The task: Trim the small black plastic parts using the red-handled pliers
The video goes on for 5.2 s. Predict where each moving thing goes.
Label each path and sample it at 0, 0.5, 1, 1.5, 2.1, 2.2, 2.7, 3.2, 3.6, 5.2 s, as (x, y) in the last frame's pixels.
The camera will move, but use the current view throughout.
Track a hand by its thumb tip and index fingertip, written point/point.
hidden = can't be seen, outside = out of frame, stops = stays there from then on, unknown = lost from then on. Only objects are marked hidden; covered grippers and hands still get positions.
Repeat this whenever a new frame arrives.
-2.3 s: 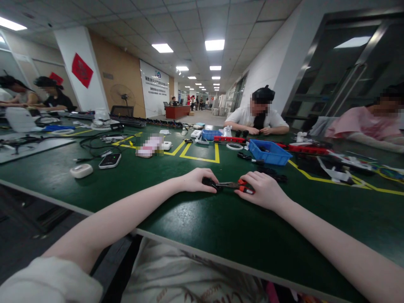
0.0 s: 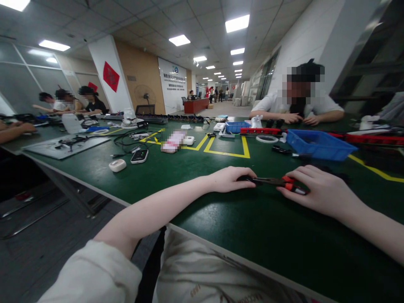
small black plastic part: (246, 179) (245, 180) (245, 181) (245, 182) (245, 184) (244, 186) (246, 190) (246, 188) (245, 189) hidden
left hand: (255, 186)/(257, 182) (254, 189)/(257, 182) (254, 193)/(257, 182) (252, 190)/(257, 185) (253, 192)/(250, 184) (256, 196)/(244, 185) (257, 201)/(245, 191) (257, 199)/(246, 191) (251, 196)/(253, 187) unknown
right hand: (280, 188)/(287, 180) (281, 188)/(288, 180) (281, 188)/(287, 181) (281, 188)/(286, 181) (280, 190)/(286, 185) (278, 191)/(285, 186) (288, 198)/(289, 194) (285, 194)/(283, 186) (279, 190)/(283, 182) (302, 196)/(291, 177)

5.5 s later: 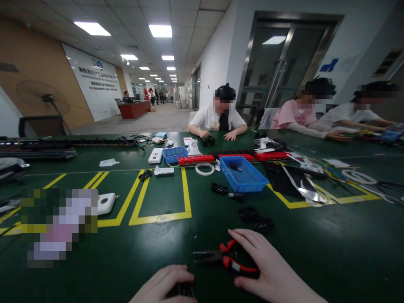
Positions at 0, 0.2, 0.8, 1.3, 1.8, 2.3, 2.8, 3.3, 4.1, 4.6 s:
red-handled pliers: (223, 258) (223, 253) (224, 247) (221, 265) (213, 279) (215, 282) (214, 290) (214, 290) (216, 286) (216, 286)
small black plastic part: (182, 291) (185, 289) (176, 298) (175, 280) (175, 278) (175, 282) (175, 283) (176, 281) (176, 287) (176, 287)
left hand: outside/(196, 302) outside/(197, 300) outside/(186, 290) (179, 298)/(186, 277) (178, 299)/(182, 283) (178, 302)/(181, 286) (179, 301)/(182, 286) (180, 302)/(183, 287) outside/(184, 290) outside/(186, 287)
right hand: (239, 281)/(227, 232) (236, 267)/(229, 230) (231, 262)/(232, 239) (231, 275)/(227, 249) (225, 292)/(220, 259) (228, 294)/(221, 262) (225, 301)/(222, 271) (226, 301)/(221, 267) (227, 296)/(222, 264) (228, 295)/(226, 267)

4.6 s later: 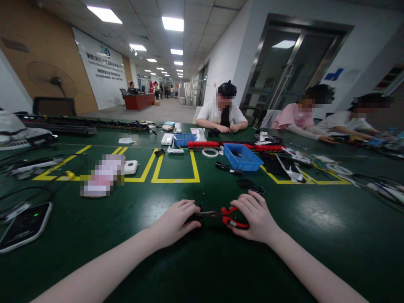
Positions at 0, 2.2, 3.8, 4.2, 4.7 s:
red-handled pliers: (223, 216) (217, 188) hidden hidden hidden
small black plastic part: (194, 216) (196, 190) hidden hidden hidden
left hand: (198, 224)/(201, 217) (202, 195)/(201, 191) unknown
right hand: (231, 221)/(231, 205) (221, 193)/(221, 178) unknown

